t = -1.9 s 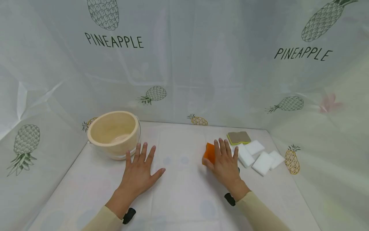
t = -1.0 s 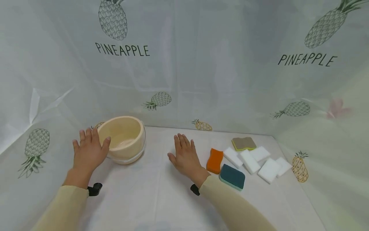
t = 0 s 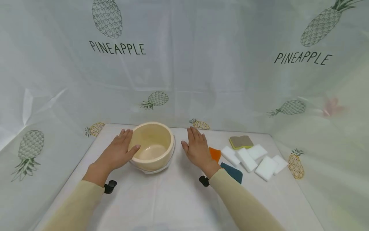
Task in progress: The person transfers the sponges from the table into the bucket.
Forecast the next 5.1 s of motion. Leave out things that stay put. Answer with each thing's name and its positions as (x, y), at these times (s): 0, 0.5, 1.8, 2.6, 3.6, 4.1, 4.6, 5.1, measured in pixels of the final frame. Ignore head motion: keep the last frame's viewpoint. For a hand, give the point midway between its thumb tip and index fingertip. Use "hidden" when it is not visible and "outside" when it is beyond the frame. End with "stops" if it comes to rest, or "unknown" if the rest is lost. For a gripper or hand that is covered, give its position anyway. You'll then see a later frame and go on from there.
cream plastic bucket: (152, 147) (173, 163) (178, 173) stops
dark teal sponge: (233, 173) (233, 173) (233, 173) (233, 173) (229, 174) (227, 153) (183, 152) (177, 159)
left hand: (134, 139) (158, 151) (156, 161) stops
right hand: (186, 136) (197, 139) (196, 159) (237, 171) (239, 180) (235, 158) (191, 156) (185, 164)

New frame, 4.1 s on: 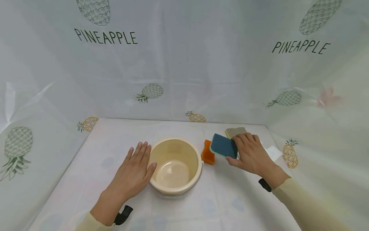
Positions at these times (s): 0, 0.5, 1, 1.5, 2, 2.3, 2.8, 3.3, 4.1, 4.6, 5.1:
dark teal sponge: (224, 146) (179, 147) (173, 154) (173, 154) (172, 154) (172, 177) stops
orange sponge: (208, 153) (208, 153) (208, 153) (208, 153) (208, 153) (208, 153) (208, 153) (208, 153) (208, 153) (207, 141) (209, 131)
right hand: (232, 150) (187, 150) (181, 157) (180, 157) (179, 157) (179, 157) (195, 136) (219, 138) (211, 145) (217, 141) (221, 136)

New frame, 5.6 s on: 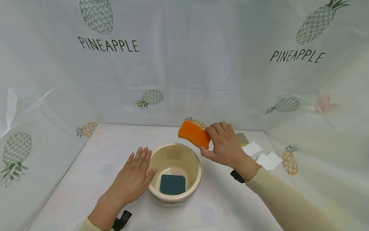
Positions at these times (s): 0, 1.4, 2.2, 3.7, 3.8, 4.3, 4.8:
orange sponge: (194, 134) (173, 173) stops
right hand: (206, 141) (182, 165) (214, 141) (232, 157) stops

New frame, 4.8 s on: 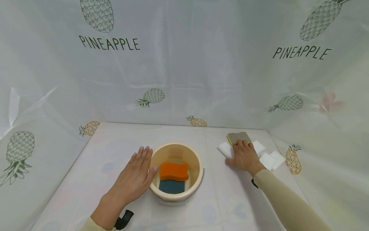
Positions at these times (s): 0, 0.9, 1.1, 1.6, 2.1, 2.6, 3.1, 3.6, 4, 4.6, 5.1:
white foam sponge: (226, 150) (211, 158) (211, 158) (211, 158) (209, 155) (207, 150) (208, 145) (208, 142) (199, 138) (176, 156) (173, 159)
white foam sponge: hidden (225, 155) (224, 155) hidden hidden hidden hidden (210, 165) stops
right hand: (233, 155) (223, 159) (228, 156) (220, 159) (216, 160) (213, 156) (214, 152) (216, 147) (207, 143) (183, 158) (180, 161)

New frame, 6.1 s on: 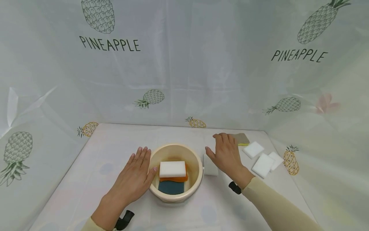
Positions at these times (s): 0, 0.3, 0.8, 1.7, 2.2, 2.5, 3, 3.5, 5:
white foam sponge: (210, 166) (210, 166) (211, 162) (221, 162) (221, 162) (221, 158) (217, 144) (198, 140) (174, 159)
right hand: (212, 144) (213, 159) (214, 168) (231, 172) (231, 172) (231, 165) (227, 151) (209, 144) (183, 161)

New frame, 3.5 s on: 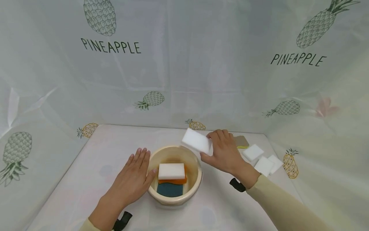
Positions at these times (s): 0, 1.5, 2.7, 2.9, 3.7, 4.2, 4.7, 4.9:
white foam sponge: (197, 142) (173, 161) (172, 167) stops
right hand: (208, 147) (182, 163) (187, 156) (196, 149) (247, 137) (257, 142) (255, 142) (253, 141)

